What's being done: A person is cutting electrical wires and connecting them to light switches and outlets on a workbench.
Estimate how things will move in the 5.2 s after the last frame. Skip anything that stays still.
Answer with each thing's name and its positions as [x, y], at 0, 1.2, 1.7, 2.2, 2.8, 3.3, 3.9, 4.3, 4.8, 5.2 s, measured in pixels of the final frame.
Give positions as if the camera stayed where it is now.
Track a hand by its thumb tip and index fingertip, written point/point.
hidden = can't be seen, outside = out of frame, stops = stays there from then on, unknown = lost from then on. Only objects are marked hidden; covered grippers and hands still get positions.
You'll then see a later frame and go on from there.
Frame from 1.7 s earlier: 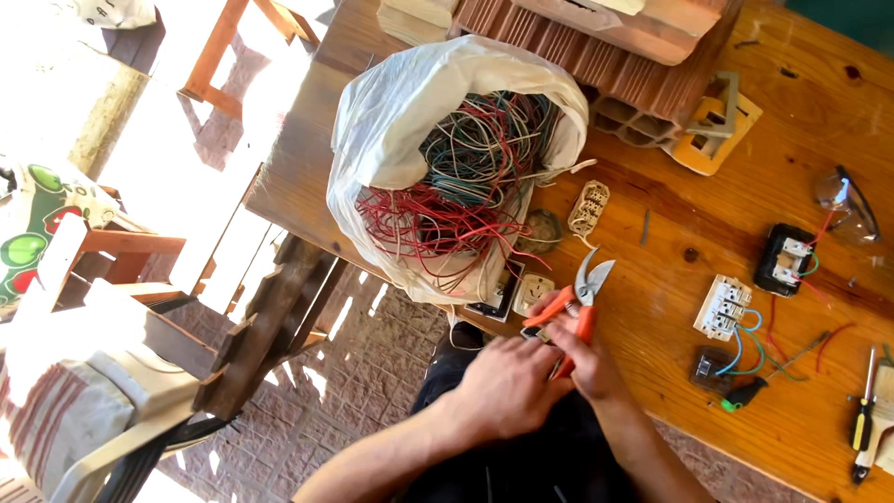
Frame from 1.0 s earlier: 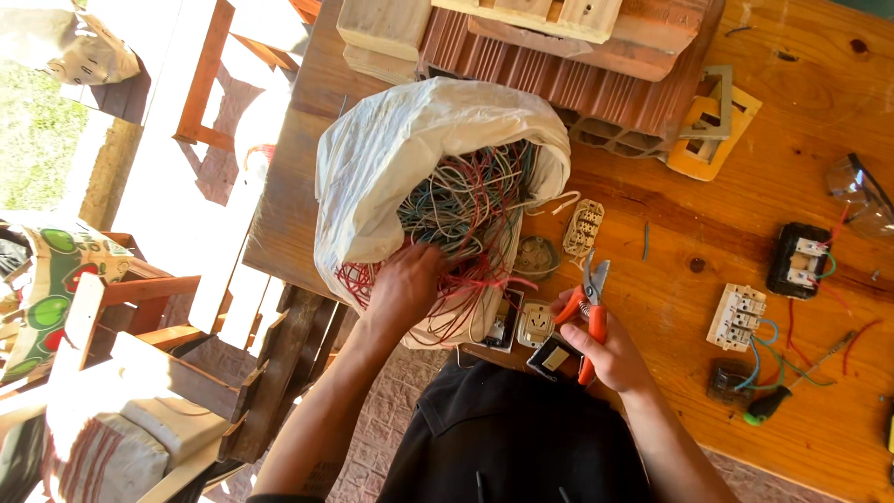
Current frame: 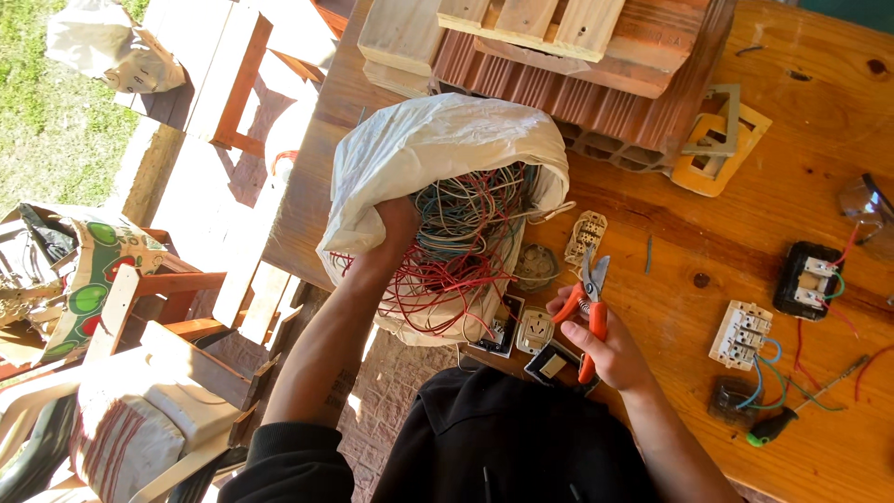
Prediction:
orange-handled cutting shears: [588, 305] [513, 321] [484, 308] [478, 308] [523, 306] [491, 210] [466, 227] [464, 227] [465, 229] [464, 235]
short piece of blue wire: hidden [451, 235] [429, 251] [411, 261] [392, 266] [396, 213] [395, 227] [394, 225] [396, 229] [401, 245]
left hand: [420, 226]/[419, 212] [461, 268]/[452, 260] [426, 290]/[434, 288] [422, 294]/[427, 294] [401, 263]/[397, 258] [395, 214]/[389, 209] [397, 231]/[393, 223] [393, 222]/[388, 216] [396, 233]/[392, 223] [401, 247]/[400, 241]
right hand: [565, 325]/[563, 293] [494, 362]/[490, 339] [477, 352]/[468, 332] [469, 355]/[464, 343] [502, 354]/[481, 313] [492, 240]/[506, 179] [473, 253]/[475, 195] [480, 251]/[479, 211] [475, 256]/[479, 206] [469, 263]/[476, 201]

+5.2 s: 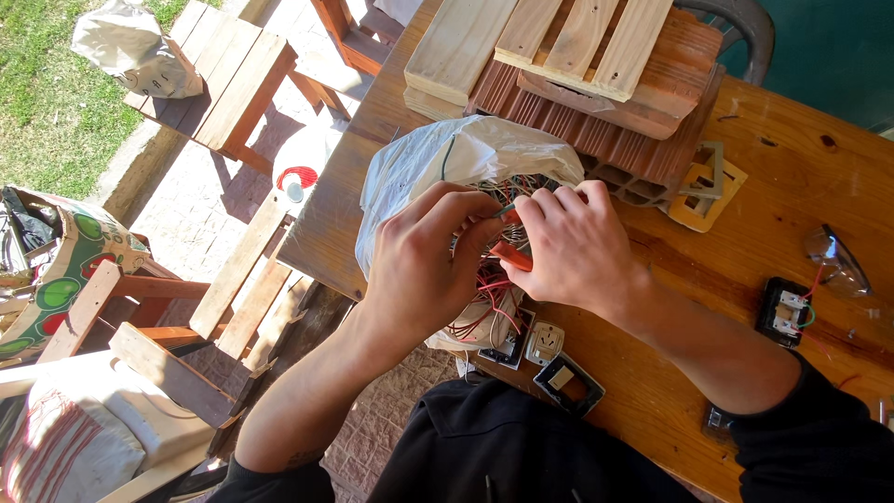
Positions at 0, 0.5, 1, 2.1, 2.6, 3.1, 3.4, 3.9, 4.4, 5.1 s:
orange-handled cutting shears: [508, 236] [510, 237] [508, 241] [501, 252] [512, 259] [525, 263] [520, 262] [515, 262] [518, 270] [549, 274]
short piece of blue wire: [497, 212] [498, 218] [493, 223] [476, 233] [464, 237] [477, 242] [483, 246] [481, 249] [477, 249] [464, 232]
left hand: [497, 214]/[498, 208] [492, 222]/[493, 216] [490, 226]/[487, 220] [471, 233]/[474, 226] [455, 237]/[457, 233] [473, 241]/[473, 237] [482, 248]/[479, 241] [481, 247]/[478, 243] [476, 250]/[473, 245] [458, 234]/[458, 227]
right hand: [509, 263]/[524, 205] [511, 262]/[534, 238] [505, 268]/[526, 241] [503, 275]/[519, 247] [510, 286]/[525, 235] [518, 298]/[545, 240] [522, 300]/[540, 246] [524, 296]/[540, 265] [521, 300]/[535, 264] [578, 290]/[510, 289]

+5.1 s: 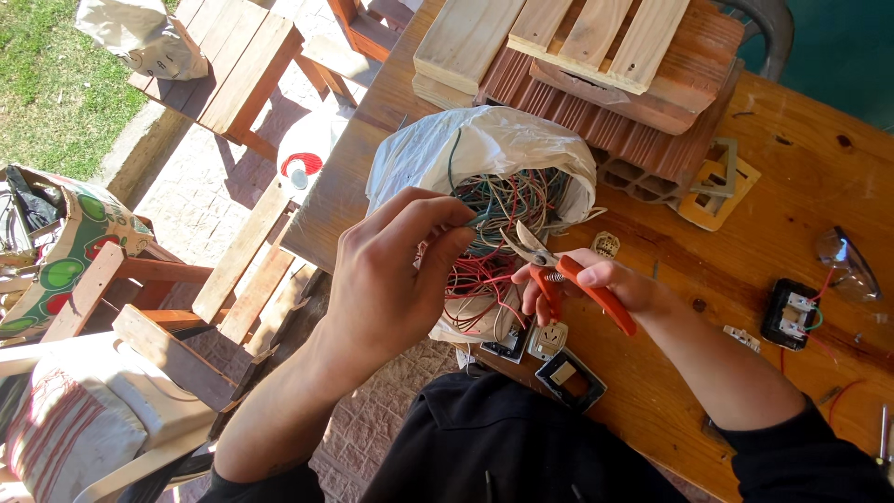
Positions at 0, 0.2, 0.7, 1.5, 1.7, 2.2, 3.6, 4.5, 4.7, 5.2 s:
orange-handled cutting shears: [556, 268] [551, 257] [562, 248] [544, 245] [548, 258] [638, 284] outside outside outside outside
short piece of blue wire: [474, 222] [478, 190] [505, 154] [500, 169] [499, 176] [578, 247] [732, 476] outside outside outside
left hand: [467, 224]/[467, 217] [469, 194]/[470, 186] [503, 156]/[511, 149] [501, 147]/[510, 142] [505, 148]/[506, 140] [581, 209]/[586, 197] [763, 472]/[785, 445] outside outside outside
right hand: [586, 285]/[516, 282] [575, 288]/[539, 290] [569, 267]/[561, 270] [553, 263]/[551, 277] [561, 273]/[535, 281] [595, 281]/[614, 264] outside outside outside outside

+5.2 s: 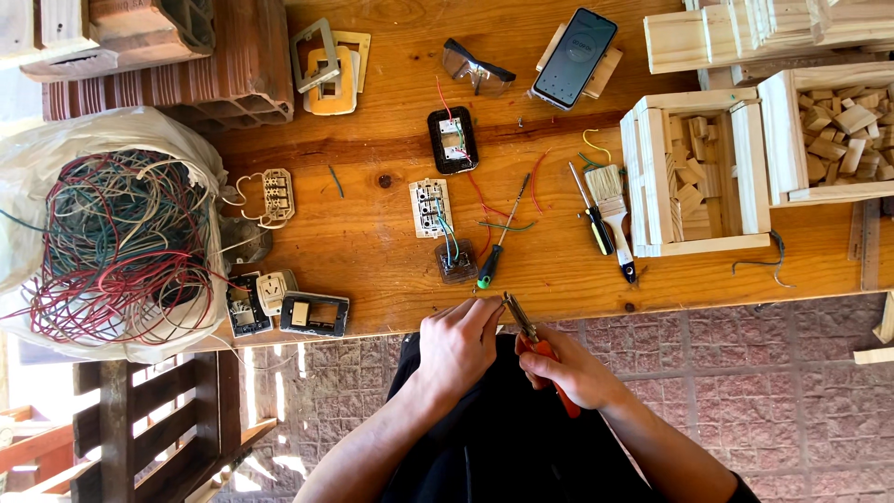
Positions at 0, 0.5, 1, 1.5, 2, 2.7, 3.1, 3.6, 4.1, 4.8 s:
orange-handled cutting shears: [535, 347] [528, 342] [524, 342] [522, 337] [521, 327] [522, 329] [518, 325] [517, 322] [528, 315] [520, 321]
short piece of blue wire: [485, 303] [478, 302] [473, 299] [469, 296] [471, 287] [485, 287] [482, 281] [483, 279] [477, 268] [493, 278]
left hand: [499, 307]/[500, 310] [492, 305]/[496, 304] [489, 304]/[495, 304] [487, 299]/[491, 302] [489, 290]/[493, 294] [494, 291]/[493, 292] [488, 282]/[491, 284] [487, 281]/[489, 285] [478, 269]/[482, 273] [493, 282]/[496, 282]
right hand: [517, 358]/[522, 363] [506, 348]/[518, 358] [506, 344]/[506, 357] [505, 341]/[502, 347] [502, 337]/[501, 341] [514, 332]/[503, 358] [509, 326]/[502, 340] [504, 319]/[500, 341] [516, 315]/[496, 320] [498, 329]/[499, 320]

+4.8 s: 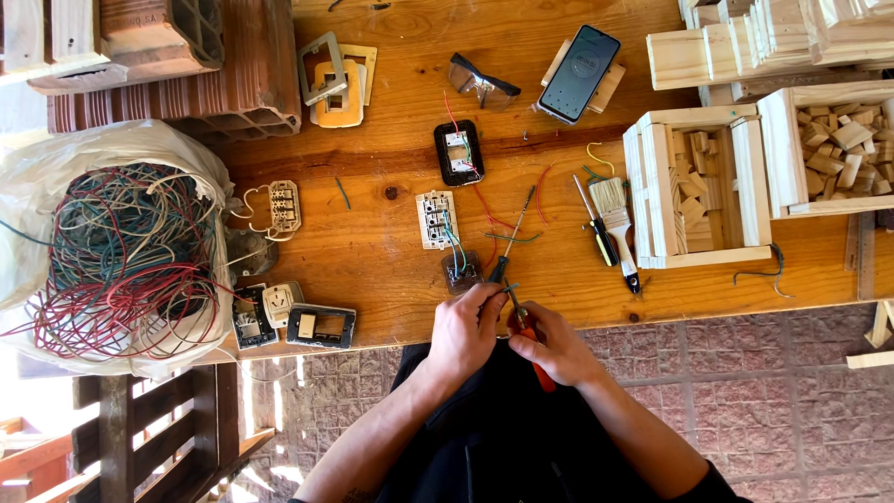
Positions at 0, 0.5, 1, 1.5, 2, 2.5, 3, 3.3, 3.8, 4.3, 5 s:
orange-handled cutting shears: [528, 333] [528, 326] [532, 329] [538, 330] [550, 332] [543, 329] [566, 362] [576, 331] [553, 273] [536, 338] [529, 329]
short piece of blue wire: [501, 291] [502, 287] [507, 292] [502, 288] [517, 321] [506, 292] [500, 372] [480, 349] [485, 272] [490, 283] [497, 287]
left hand: [501, 295]/[504, 294] [500, 294]/[501, 286] [505, 289]/[512, 301] [492, 300]/[504, 286] [525, 310]/[532, 324] [506, 296]/[508, 294] [533, 353]/[538, 369] [508, 345]/[512, 355] [488, 275]/[488, 286] [485, 288]/[487, 291] [501, 295]/[499, 302]
right hand: [507, 341]/[506, 331] [513, 331]/[514, 344] [516, 339]/[520, 341] [525, 329]/[524, 339] [530, 358]/[532, 340] [523, 343]/[530, 337] [560, 399]/[543, 366] [584, 353]/[561, 335] [522, 285]/[554, 275] [522, 352]/[520, 353] [518, 338]/[508, 336]

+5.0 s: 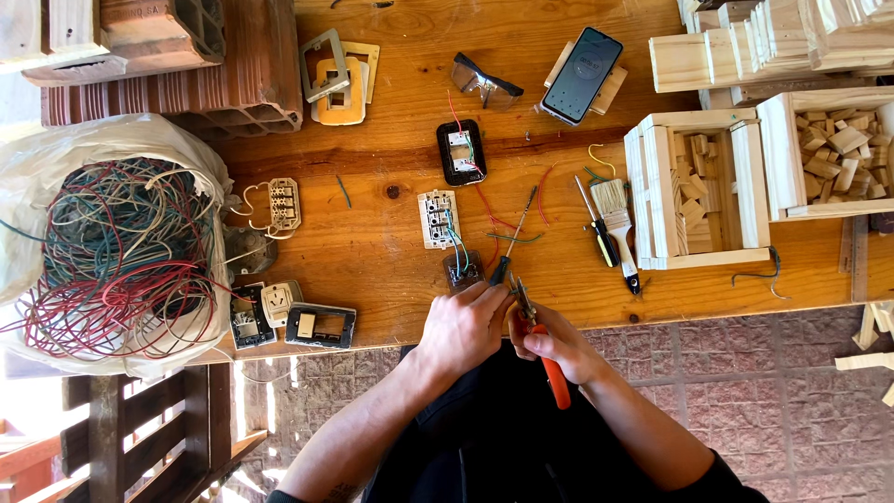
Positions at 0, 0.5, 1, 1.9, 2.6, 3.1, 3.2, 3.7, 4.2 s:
orange-handled cutting shears: [535, 331] [536, 330] [535, 330] [535, 334] [528, 341] [556, 272] stops
short piece of blue wire: [503, 289] [503, 289] [503, 289] [501, 285] [469, 258] [477, 273] [478, 276] [496, 290] [498, 295]
left hand: [507, 297]/[505, 304] [509, 298]/[508, 299] [507, 298]/[507, 296] [503, 291]/[501, 295] [471, 266]/[467, 269] [477, 276]/[476, 276] [480, 277]/[481, 276] [491, 293]/[495, 292] [494, 295]/[497, 295]
right hand: [524, 341]/[513, 338] [528, 336]/[504, 335] [523, 340]/[506, 340] [519, 343]/[517, 346] [505, 344]/[510, 336] [538, 271]/[575, 254] [541, 261]/[565, 250] [504, 287]/[495, 297] [513, 296]/[511, 314]

